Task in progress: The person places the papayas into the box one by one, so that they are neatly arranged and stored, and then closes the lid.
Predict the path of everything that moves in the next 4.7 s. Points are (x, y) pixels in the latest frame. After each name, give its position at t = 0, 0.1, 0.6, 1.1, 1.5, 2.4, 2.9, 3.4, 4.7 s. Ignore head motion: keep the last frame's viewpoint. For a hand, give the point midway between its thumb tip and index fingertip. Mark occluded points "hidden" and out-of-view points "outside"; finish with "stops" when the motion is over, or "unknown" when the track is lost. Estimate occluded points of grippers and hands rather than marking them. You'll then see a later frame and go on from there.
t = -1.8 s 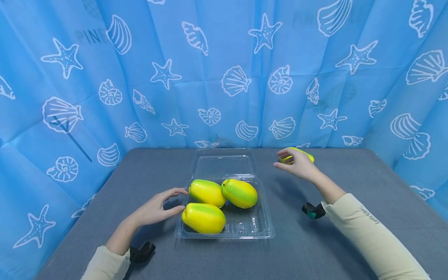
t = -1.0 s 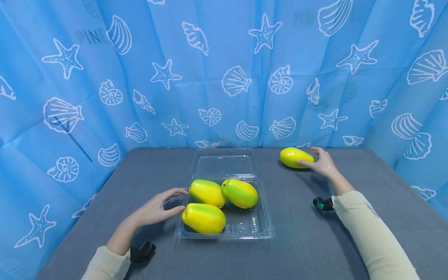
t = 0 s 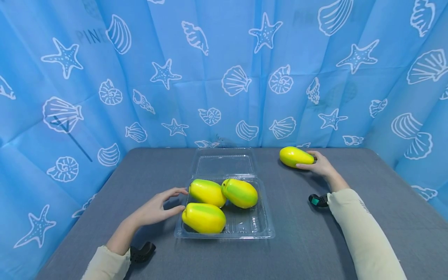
yellow-green papaya: (296, 157) (296, 157) (295, 155) (297, 152) (296, 151) (288, 153) (285, 156) (281, 160) (271, 171)
right hand: (308, 158) (307, 158) (307, 155) (309, 152) (308, 150) (300, 151) (298, 154) (293, 156) (283, 164)

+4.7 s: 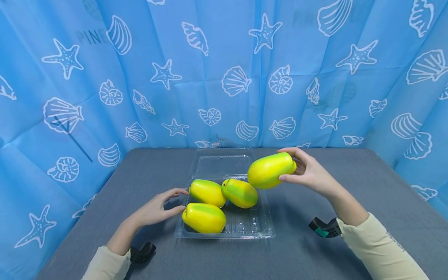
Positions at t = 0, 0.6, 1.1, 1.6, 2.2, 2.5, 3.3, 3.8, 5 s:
yellow-green papaya: (271, 170) (265, 180) (260, 187) (256, 193) (252, 201) (251, 205) (249, 212) (247, 215) (241, 217)
right hand: (283, 164) (276, 173) (270, 178) (268, 185) (259, 193) (255, 197) (248, 207) (246, 211) (241, 213)

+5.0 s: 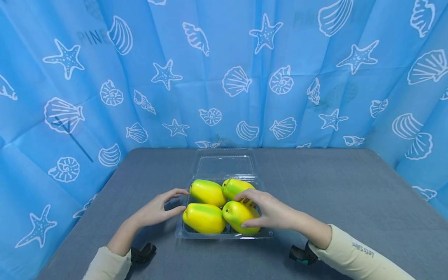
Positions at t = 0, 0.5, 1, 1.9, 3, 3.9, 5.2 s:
right hand: (242, 213) (239, 214) (242, 210) (267, 169) (264, 167) (265, 163) (267, 160)

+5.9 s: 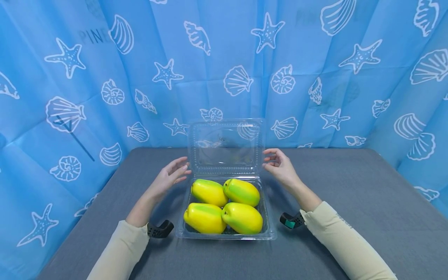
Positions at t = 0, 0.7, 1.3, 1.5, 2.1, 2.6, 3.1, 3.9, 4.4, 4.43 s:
left hand: (191, 163) (192, 161) (192, 164) (191, 165) (187, 159) (183, 160) (182, 164) (182, 173) (184, 176) (185, 177)
right hand: (269, 159) (272, 151) (275, 151) (275, 153) (276, 156) (277, 158) (277, 161) (277, 170) (278, 176) (278, 177)

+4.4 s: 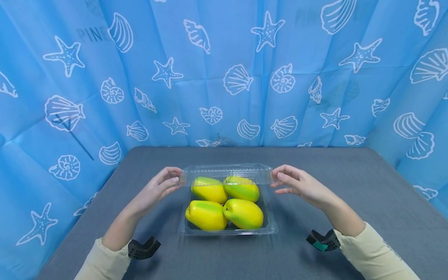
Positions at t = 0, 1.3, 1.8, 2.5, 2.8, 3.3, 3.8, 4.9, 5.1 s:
left hand: (184, 176) (189, 189) (188, 193) (189, 200) (189, 205) (189, 210) (188, 214) (187, 217) (187, 218)
right hand: (278, 176) (278, 193) (279, 201) (278, 208) (277, 210) (276, 219) (274, 225) stops

